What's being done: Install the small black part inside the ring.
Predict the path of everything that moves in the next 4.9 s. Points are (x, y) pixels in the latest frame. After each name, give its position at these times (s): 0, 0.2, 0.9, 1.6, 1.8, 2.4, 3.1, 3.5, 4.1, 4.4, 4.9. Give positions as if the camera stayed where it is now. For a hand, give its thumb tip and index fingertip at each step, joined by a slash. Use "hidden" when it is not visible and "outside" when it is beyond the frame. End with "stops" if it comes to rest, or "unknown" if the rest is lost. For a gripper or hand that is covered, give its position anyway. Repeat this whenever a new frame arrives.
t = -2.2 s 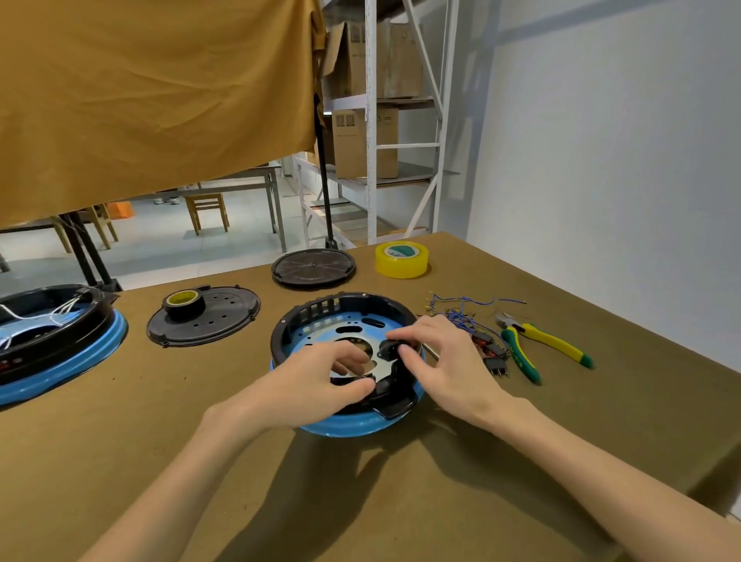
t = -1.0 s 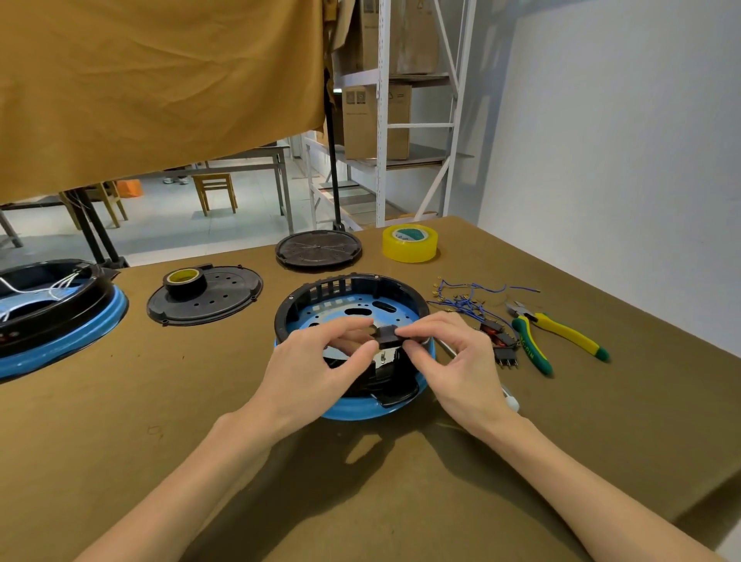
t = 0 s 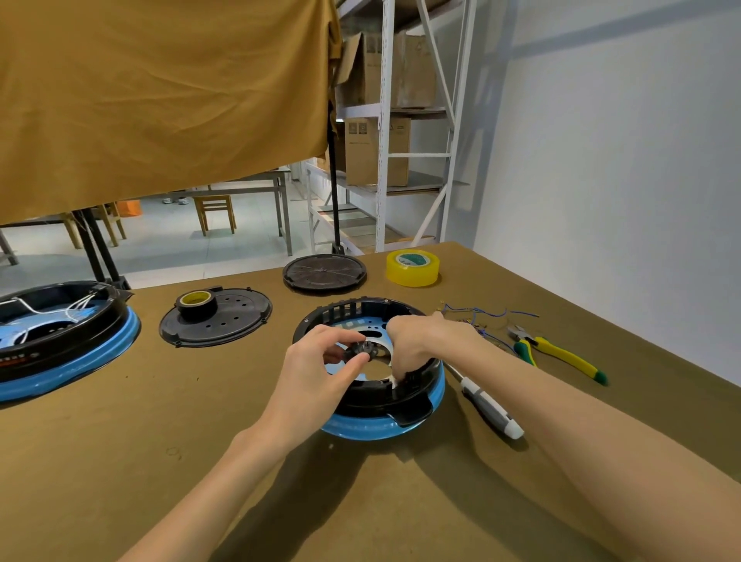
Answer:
left hand: (365, 354)/(366, 332) (362, 355)/(363, 331) (362, 352)/(372, 329) (363, 355)/(372, 327) (363, 354)/(372, 327) (363, 355)/(371, 329) (362, 354)/(369, 330) (361, 352)/(369, 328) (361, 347)/(368, 325) (358, 339)/(376, 321) (356, 324)/(387, 330)
right hand: (391, 372)/(400, 351) (379, 344)/(384, 352) (384, 330)/(379, 326) (384, 338)/(377, 331) (385, 336)/(379, 331) (380, 345)/(375, 340) (379, 345)/(372, 344) (379, 342)/(373, 341) (376, 339)/(368, 338) (387, 347)/(377, 334) (382, 347)/(376, 344)

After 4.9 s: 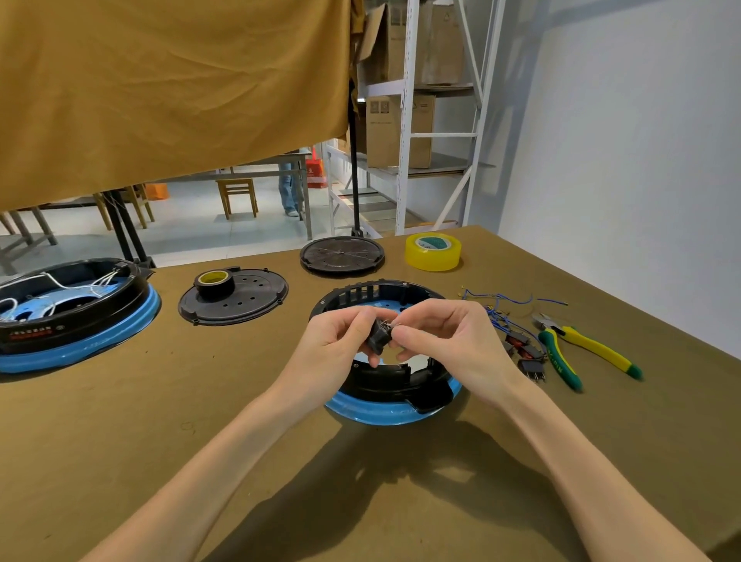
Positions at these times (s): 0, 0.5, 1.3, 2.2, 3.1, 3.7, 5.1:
small black power socket: (379, 336) (390, 332) (384, 314) (391, 333) (391, 326) (403, 320) (413, 324)
left hand: (371, 306)/(403, 313) (380, 321)/(394, 309) (380, 331)/(388, 302) (378, 343)/(395, 313) (388, 338)/(394, 311) (391, 321)/(393, 316) (391, 299)/(396, 285)
right hand: (398, 331)/(391, 327) (415, 318)/(406, 315) (407, 322)/(391, 320) (399, 334)/(384, 336) (411, 315)/(391, 317) (399, 331)/(399, 316) (415, 324)/(380, 299)

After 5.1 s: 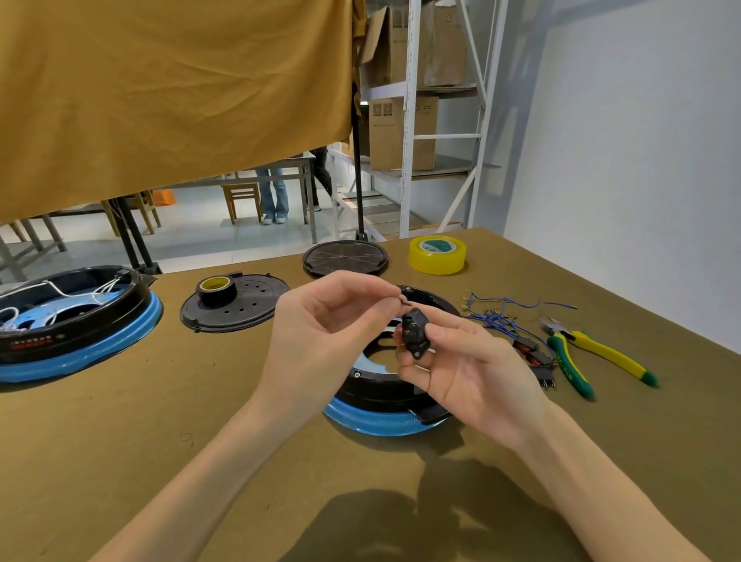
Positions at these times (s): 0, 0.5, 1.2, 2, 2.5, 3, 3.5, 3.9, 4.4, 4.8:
small black power socket: (416, 333) (418, 331) (412, 330) (418, 343) (426, 368) (429, 369) (428, 366) (429, 369) stops
left hand: (392, 308)/(397, 292) (393, 315)/(406, 296) (383, 326)/(393, 307) (423, 359)/(422, 322) (424, 376)/(419, 348) (420, 382)/(430, 352) (414, 382)/(425, 338) (414, 387)/(425, 344) (418, 378)/(420, 349) (415, 373)/(425, 350)
right hand: (417, 333)/(381, 306) (417, 332)/(381, 307) (416, 330)/(389, 306) (426, 335)/(432, 345) (445, 369)/(438, 367) (447, 360)/(439, 361) (445, 354)/(437, 356) (443, 355)/(435, 356) (443, 360)/(435, 359) (449, 359)/(435, 354)

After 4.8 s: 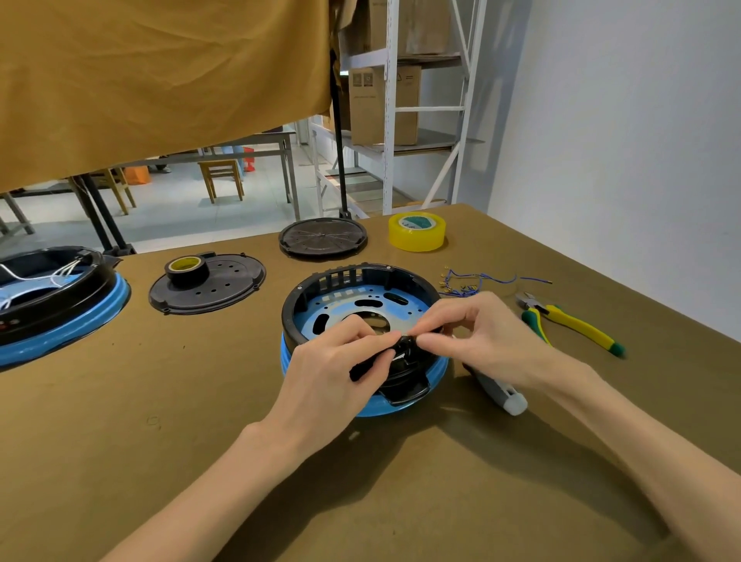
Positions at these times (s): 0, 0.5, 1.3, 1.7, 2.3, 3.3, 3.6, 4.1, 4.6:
gray and white screwdriver: (497, 389) (497, 389) (497, 389) (497, 389) (511, 346) (424, 266) (418, 297) (410, 303) (420, 317)
left hand: (385, 351)/(396, 327) (385, 352)/(394, 329) (390, 359)/(391, 333) (390, 358)/(391, 332) (398, 357)/(391, 333) (393, 359)/(383, 344) (393, 356)/(384, 342) (392, 357)/(386, 339) (390, 359)/(389, 329)
right hand: (420, 336)/(406, 331) (398, 286)/(386, 297) (397, 288)/(392, 310) (401, 285)/(392, 303) (491, 325)/(499, 335) (416, 233)/(408, 261) (409, 256)/(408, 276) (376, 290)/(398, 290) (387, 318)/(403, 315)

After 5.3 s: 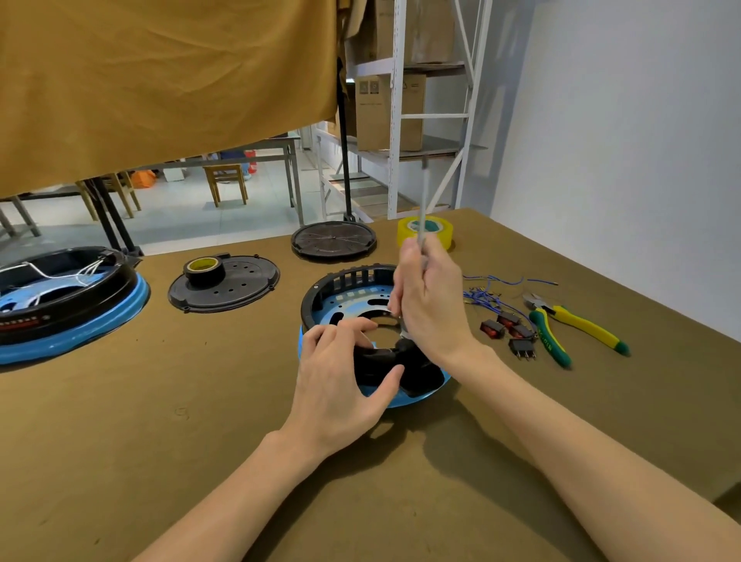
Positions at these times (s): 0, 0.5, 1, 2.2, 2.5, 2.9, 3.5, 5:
blue and black ring housing: (375, 335) (375, 335) (376, 334) (381, 334) (378, 334) (377, 336) (369, 372) (356, 413)
gray and white screwdriver: (420, 262) (435, 267) (428, 264) (531, 368) stops
left hand: (400, 364)/(375, 326) (405, 362)/(395, 334) (407, 357)/(399, 344) (376, 350)/(371, 343) (377, 351)/(369, 358) (383, 356)/(373, 356) (416, 376)/(435, 386) (409, 360)/(419, 355)
right hand: (410, 236)/(400, 264) (431, 245)/(416, 270) (426, 242)/(412, 270) (388, 274)/(385, 279) (386, 302)/(382, 302) (374, 311)/(400, 334) (419, 288)/(426, 280) (422, 281)/(408, 296)

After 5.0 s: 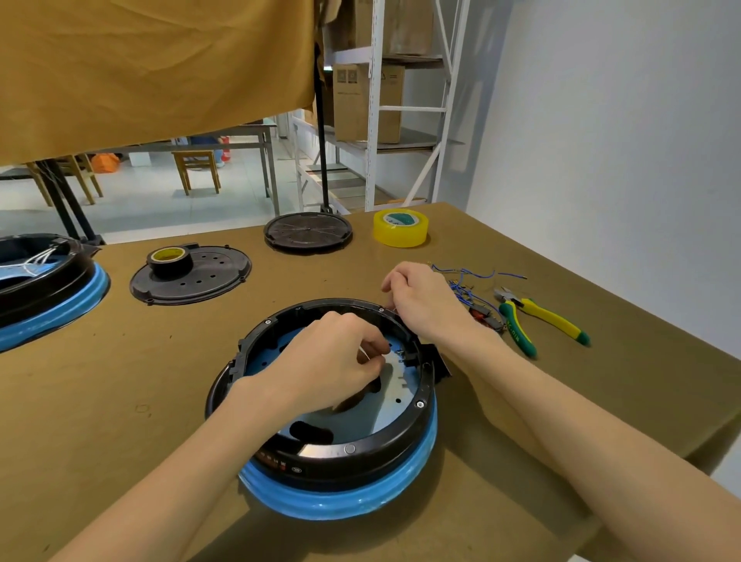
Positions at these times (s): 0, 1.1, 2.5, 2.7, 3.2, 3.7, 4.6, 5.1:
blue and black ring housing: (329, 406) (330, 398) (358, 383) (358, 373) (345, 363) stops
red and black rocker switch: hidden hidden (388, 376) (392, 378) (377, 368) (376, 372) (381, 382) (371, 396)
left hand: (382, 352)/(392, 347) (330, 340)/(332, 297) (348, 329)/(336, 396) (355, 334)/(353, 376) (373, 387)/(377, 336) (377, 388)/(373, 343) (387, 402)/(371, 355) (380, 410)/(363, 367)
right hand: (397, 274)/(383, 288) (456, 312)/(462, 314) (389, 364)/(373, 350) (401, 364)/(387, 342) (387, 354)/(378, 342) (402, 363)/(376, 346) (394, 376)/(377, 360) (378, 390)/(368, 368)

